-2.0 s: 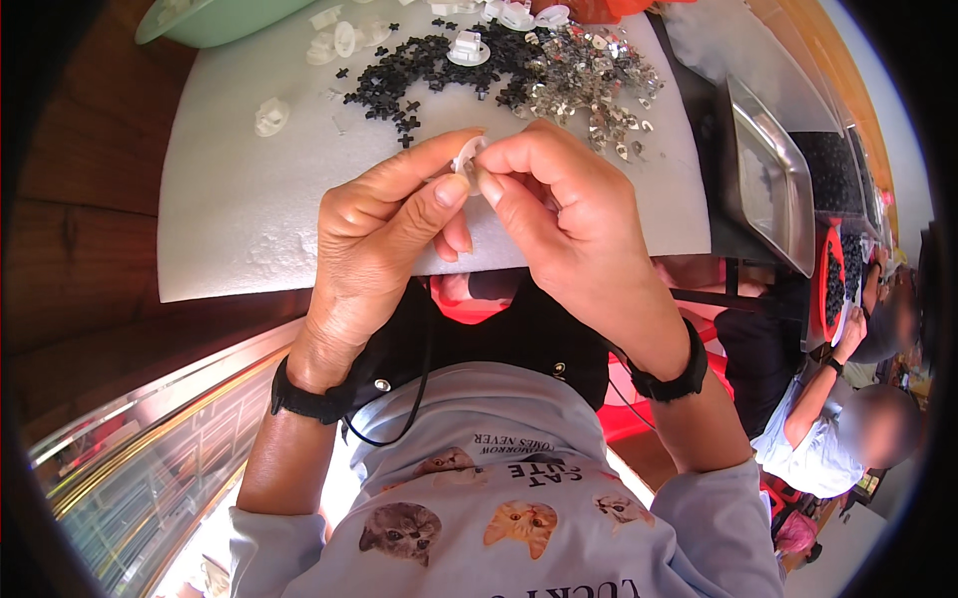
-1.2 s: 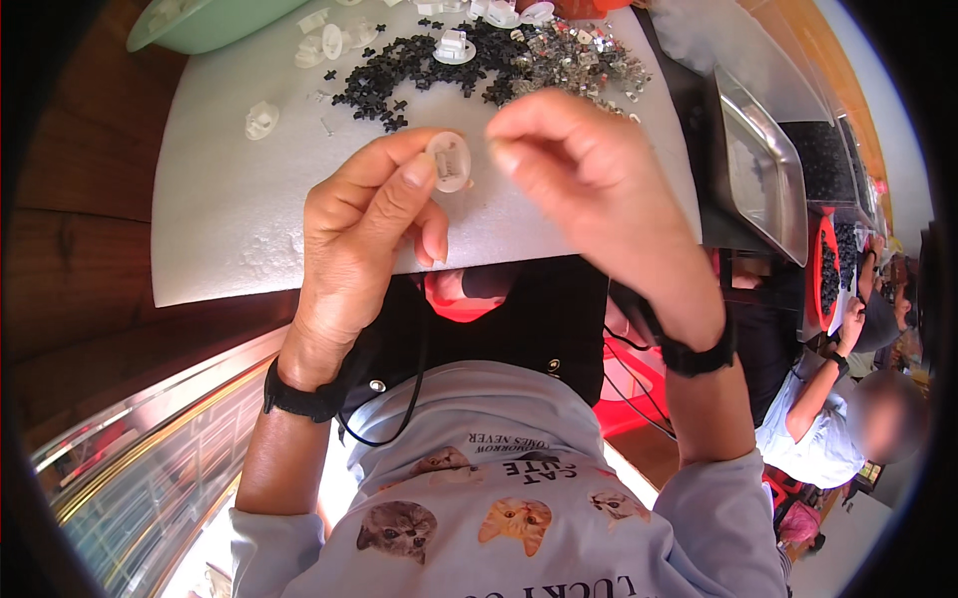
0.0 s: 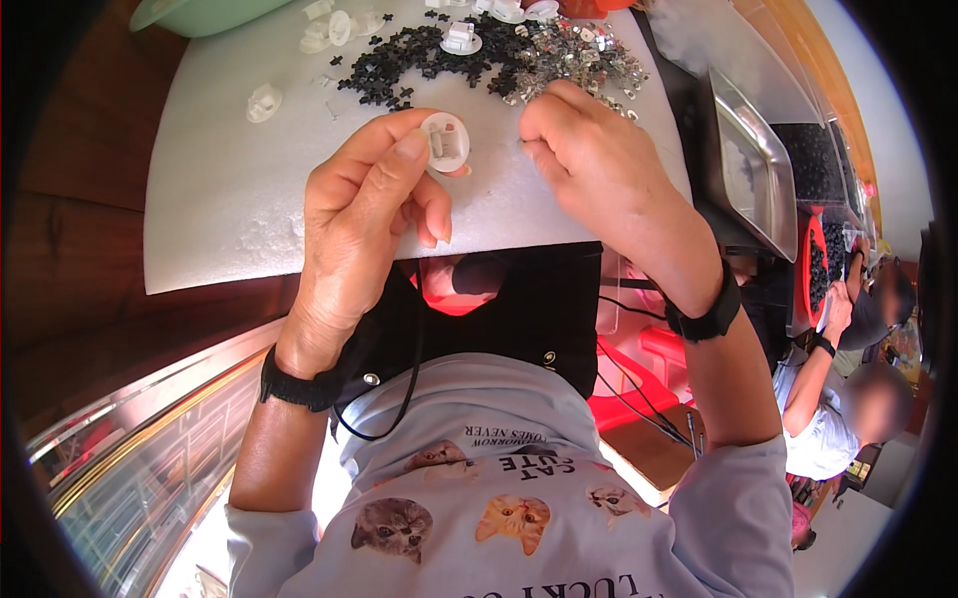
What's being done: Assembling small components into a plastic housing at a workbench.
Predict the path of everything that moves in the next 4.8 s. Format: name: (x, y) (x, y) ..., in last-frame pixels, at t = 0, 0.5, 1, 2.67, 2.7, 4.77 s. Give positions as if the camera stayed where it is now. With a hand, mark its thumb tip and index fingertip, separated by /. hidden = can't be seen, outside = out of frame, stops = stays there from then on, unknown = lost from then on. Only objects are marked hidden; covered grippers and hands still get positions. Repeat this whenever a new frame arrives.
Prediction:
white round plastic housing: (445, 142) (448, 139) (442, 156) (445, 168) (445, 167) (473, 174)
small black cross-shaped piece: (520, 132) (489, 130) (444, 128) (439, 148) (439, 148) (470, 163)
left hand: (407, 135)/(446, 124) (412, 131)/(454, 124) (390, 114)/(451, 171) (398, 110)/(449, 178) (399, 109)/(448, 178) (458, 168)/(483, 158)
right hand: (542, 136)/(543, 131) (539, 138)/(543, 130) (460, 123)/(459, 127) (446, 132)/(446, 139) (447, 132)/(446, 140) (500, 169)/(510, 192)

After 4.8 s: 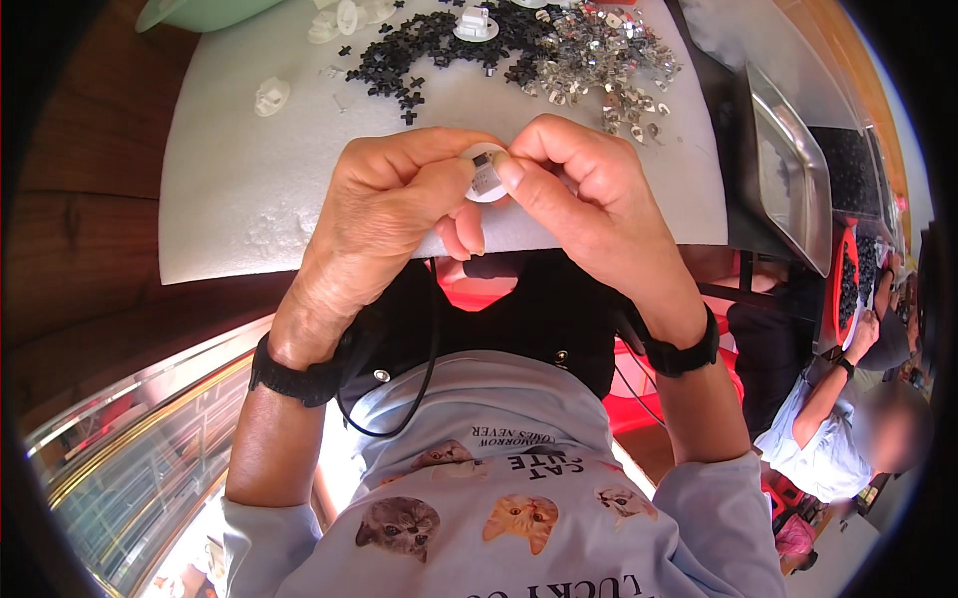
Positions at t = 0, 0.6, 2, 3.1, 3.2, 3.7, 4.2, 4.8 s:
white round plastic housing: (476, 24) (476, 24) (476, 24) (493, 71) (494, 87) (486, 151) (501, 152) (474, 165)
small black cross-shaped piece: hidden hidden hidden hidden (473, 81) (465, 141) (462, 138) hidden
left hand: (467, 165)/(497, 153) (463, 165)/(490, 159) (449, 157)/(488, 157) (445, 151)/(455, 101) (442, 140)/(450, 99) (451, 144)/(483, 131) (439, 137)/(462, 117) (465, 165)/(489, 114)
right hand: (511, 168)/(522, 191) (498, 169)/(511, 186) (754, 10)/outside (506, 64)/(537, 75) (504, 71)/(535, 80) (494, 132)/(519, 143) (513, 143)/(539, 142) (489, 143)/(501, 167)

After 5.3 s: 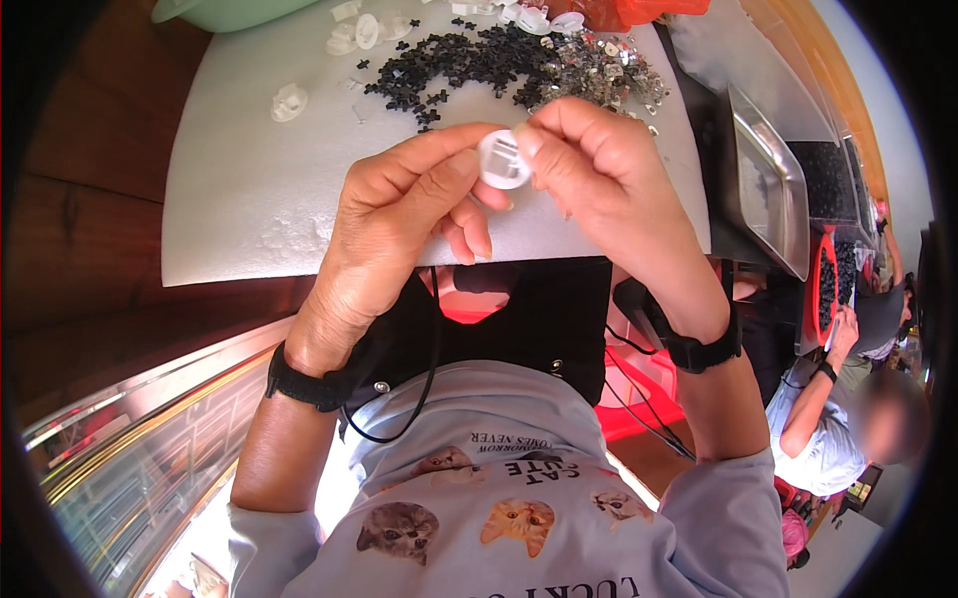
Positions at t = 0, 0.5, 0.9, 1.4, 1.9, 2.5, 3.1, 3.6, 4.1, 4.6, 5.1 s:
white round plastic housing: (504, 160) (491, 169) (491, 163) (491, 157) (489, 158) (487, 153) (484, 161) (479, 156) (485, 159) (484, 153) (483, 146)
small silver metal clip: hidden hidden hidden (628, 153) (630, 156) (615, 183) (491, 162) (487, 161) (491, 170) (485, 161) hidden
left hand: (467, 156)/(499, 143) (446, 129)/(491, 142) (470, 153)/(495, 126) (466, 148)/(494, 136) (466, 152)/(490, 142) (466, 152)/(494, 137) (458, 162)/(487, 146) (450, 150)/(487, 146) (456, 147)/(488, 149) (462, 148)/(489, 142) (470, 152)/(490, 137)
right hand: (517, 146)/(525, 165) (505, 144)/(510, 145) (654, 118)/(652, 110) (657, 160)/(648, 149) (640, 157)/(645, 152) (627, 185)/(634, 181) (512, 160)/(520, 153) (522, 180)/(509, 159) (533, 180)/(503, 160) (534, 200)/(500, 161) (508, 183)/(513, 166)

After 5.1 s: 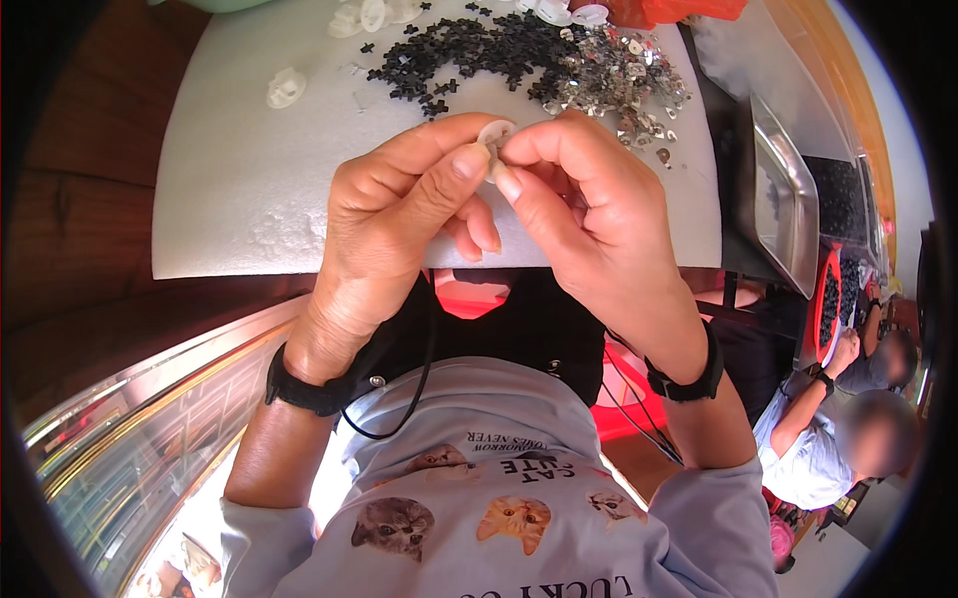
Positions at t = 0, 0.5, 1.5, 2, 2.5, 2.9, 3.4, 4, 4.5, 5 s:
white round plastic housing: (495, 148) (492, 149) (452, 127) (450, 142) (447, 133) (450, 132) (449, 132) (477, 147) (486, 168) (473, 166)
small black cross-shaped piece: hidden hidden hidden hidden hidden (524, 118) (516, 118) (531, 131) (478, 143) (464, 146)
left hand: (480, 152)/(503, 134) (482, 158)/(499, 131) (408, 116)/(459, 110) (400, 127)/(459, 118) (394, 124)/(451, 110) (396, 125)/(454, 110) (397, 123)/(454, 107) (433, 118)/(482, 170) (437, 112)/(481, 186) (431, 102)/(479, 191)
right hand: (519, 186)/(526, 169) (516, 175)/(519, 165) (584, 116)/(571, 99) (479, 100)/(478, 85) (517, 97)/(507, 90) (560, 118)/(547, 105) (535, 115)/(542, 110) (548, 124)/(536, 125) (490, 139)/(486, 139) (487, 139)/(489, 135)

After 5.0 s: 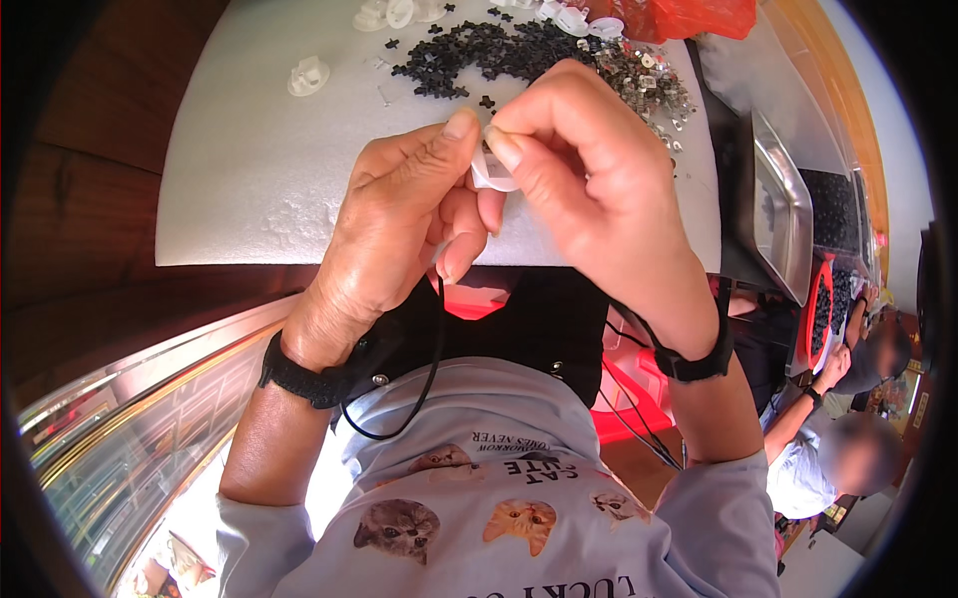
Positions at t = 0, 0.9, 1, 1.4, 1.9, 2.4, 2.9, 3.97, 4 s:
white round plastic housing: (494, 166) (518, 166) (517, 166) (520, 173) (520, 181) (510, 183) (512, 184) (515, 194) (515, 195)
small black cross-shaped piece: (488, 147) (510, 153) (509, 153) (511, 161) (511, 170) (502, 174) (506, 172) hidden hidden
left hand: (458, 101)/(496, 191) (486, 122)/(506, 201) (487, 126)/(517, 182) (494, 146)/(527, 144) (499, 172)/(534, 165) (486, 176)/(523, 166) (498, 178)/(530, 172) stops
right hand: (510, 141)/(512, 137) (550, 144)/(545, 142) (564, 155)/(567, 167) (527, 169)/(544, 206) (531, 179)/(550, 202) (520, 168)/(538, 189) (521, 172)/(542, 188) (534, 184)/(546, 194) (535, 181)/(547, 193)

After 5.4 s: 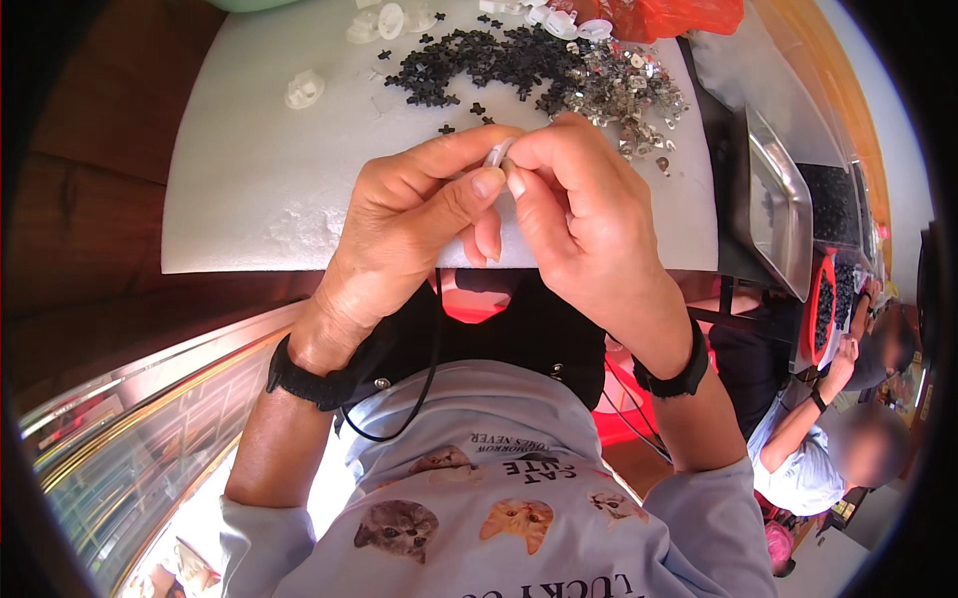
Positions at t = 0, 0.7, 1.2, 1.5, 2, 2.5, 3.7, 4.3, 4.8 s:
white round plastic housing: (498, 157) (491, 153) (498, 163) (495, 159) (510, 180) (571, 181) hidden hidden hidden
white round plastic housing: (391, 21) (391, 21) (391, 21) (391, 21) (391, 21) (391, 21) (391, 21) (436, 44) (505, 151)
small black cross-shaped piece: hidden hidden hidden hidden (504, 174) (564, 177) hidden hidden hidden
left hand: (495, 172)/(518, 143) (492, 171)/(511, 139) (491, 175)/(513, 150) (483, 171)/(511, 147) (482, 177)/(509, 157) (501, 174)/(522, 164) (491, 179)/(522, 164) (480, 163)/(499, 126) (496, 172)/(510, 128)

